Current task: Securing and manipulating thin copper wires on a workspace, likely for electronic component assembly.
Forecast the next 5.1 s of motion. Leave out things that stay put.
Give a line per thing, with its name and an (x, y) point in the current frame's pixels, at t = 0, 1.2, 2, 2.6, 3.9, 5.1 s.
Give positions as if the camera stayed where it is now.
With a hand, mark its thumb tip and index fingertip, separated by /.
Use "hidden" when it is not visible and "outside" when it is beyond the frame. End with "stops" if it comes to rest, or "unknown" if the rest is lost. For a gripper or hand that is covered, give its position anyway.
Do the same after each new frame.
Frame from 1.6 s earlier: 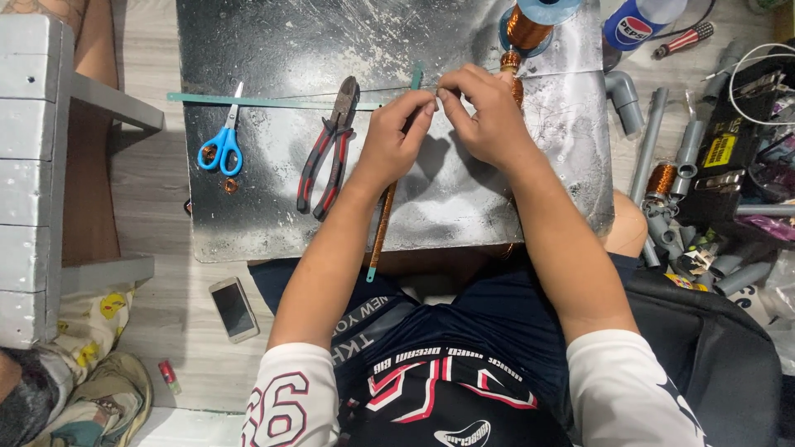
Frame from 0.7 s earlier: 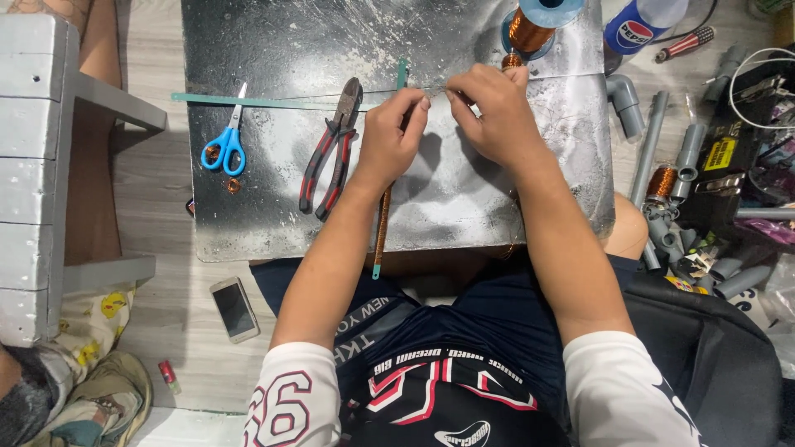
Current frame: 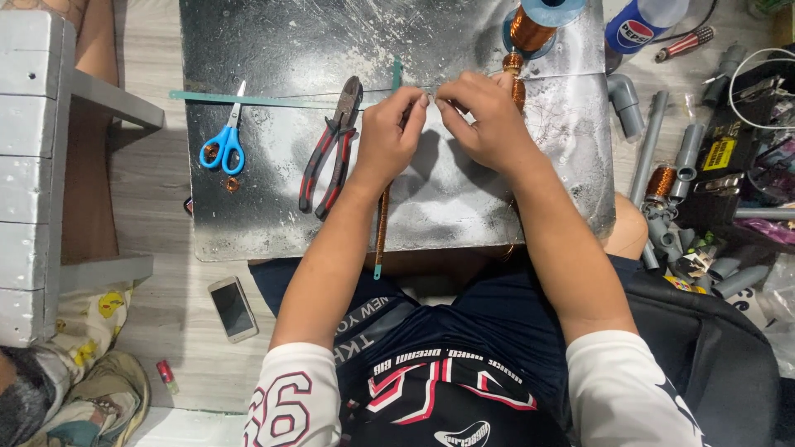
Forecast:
teal hacksaw blade wrapped in copper wire: (388, 184) (391, 184) (392, 181) (391, 180) (406, 179) (394, 182)
right hand: (440, 104)/(436, 102) (443, 99)/(437, 97) (447, 91)/(447, 85) (436, 95)/(435, 95) (441, 101)/(438, 100) (436, 92)/(438, 92)

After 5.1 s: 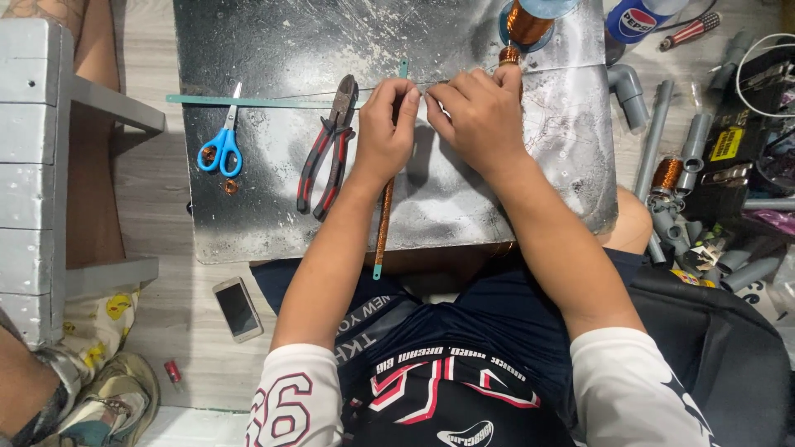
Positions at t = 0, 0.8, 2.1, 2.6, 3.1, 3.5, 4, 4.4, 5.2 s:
teal hacksaw blade wrapped in copper wire: (390, 181) (408, 176) (403, 175) (403, 176) (401, 176) (402, 174) (403, 177) (393, 184) (399, 182)
left hand: (414, 95)/(418, 96) (427, 102)/(427, 90) (416, 92)/(420, 98) (422, 92)/(422, 98) (418, 91)/(418, 86) (416, 90)/(414, 75) (425, 102)/(428, 91) (422, 100)/(428, 96) (417, 99)/(428, 102)
right hand: (430, 89)/(432, 89) (436, 95)/(434, 93) (429, 97)/(431, 98) (432, 98)/(431, 96) (429, 103)/(428, 98) (430, 100)/(433, 97) (438, 92)/(436, 90) (441, 93)/(440, 94) (445, 98)/(444, 91)

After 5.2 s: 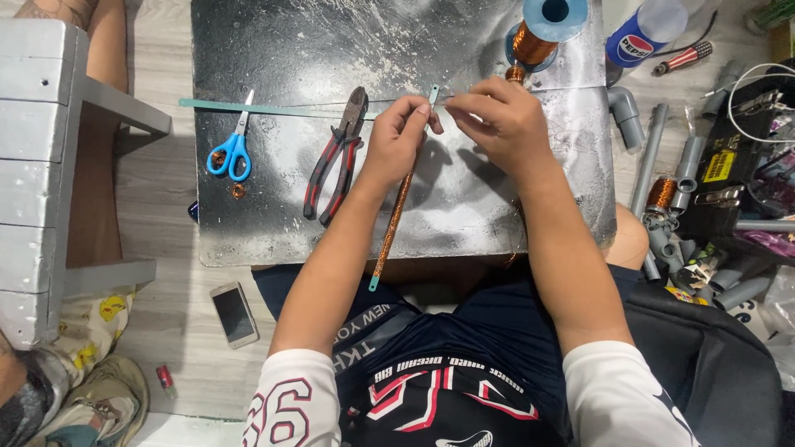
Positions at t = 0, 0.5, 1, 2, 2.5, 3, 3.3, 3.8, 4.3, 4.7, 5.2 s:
left hand: (425, 110)/(435, 114) (433, 123)/(437, 122) (430, 119)/(435, 120) (431, 107)/(441, 123) (426, 105)/(430, 129) (435, 112)/(437, 119) (442, 120)/(439, 126) (438, 115)/(434, 129) (425, 109)/(425, 133) (434, 109)/(439, 122) (433, 107)/(437, 114)
right hand: (452, 110)/(452, 104) (459, 116)/(457, 115) (453, 118)/(455, 104) (447, 105)/(446, 99) (442, 110)/(441, 104) (445, 116)/(439, 117) (454, 115)/(453, 123) (452, 118)/(450, 120) (447, 105)/(447, 109) (448, 120)/(450, 120) (463, 102)/(458, 115)

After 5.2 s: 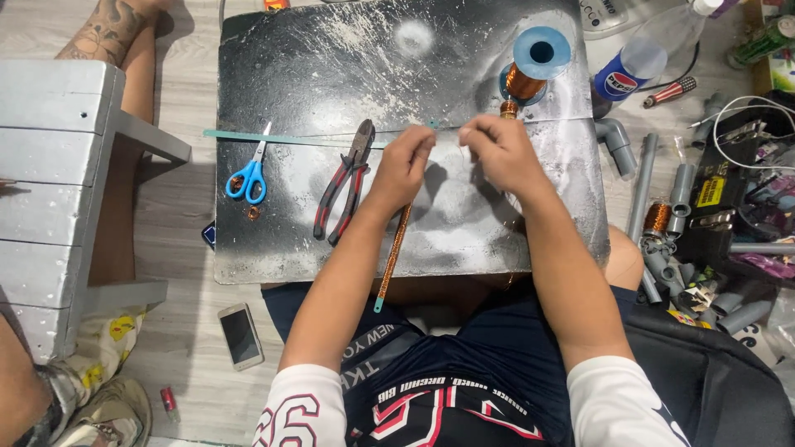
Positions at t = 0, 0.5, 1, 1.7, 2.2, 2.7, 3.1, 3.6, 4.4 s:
right hand: (461, 135)/(457, 146) (455, 138)/(452, 135) (449, 138)/(449, 132) (446, 139)/(443, 136) (446, 139)/(442, 142) (441, 148)/(439, 142) (448, 140)/(443, 140) (444, 142)/(441, 142) (446, 137)/(445, 134)

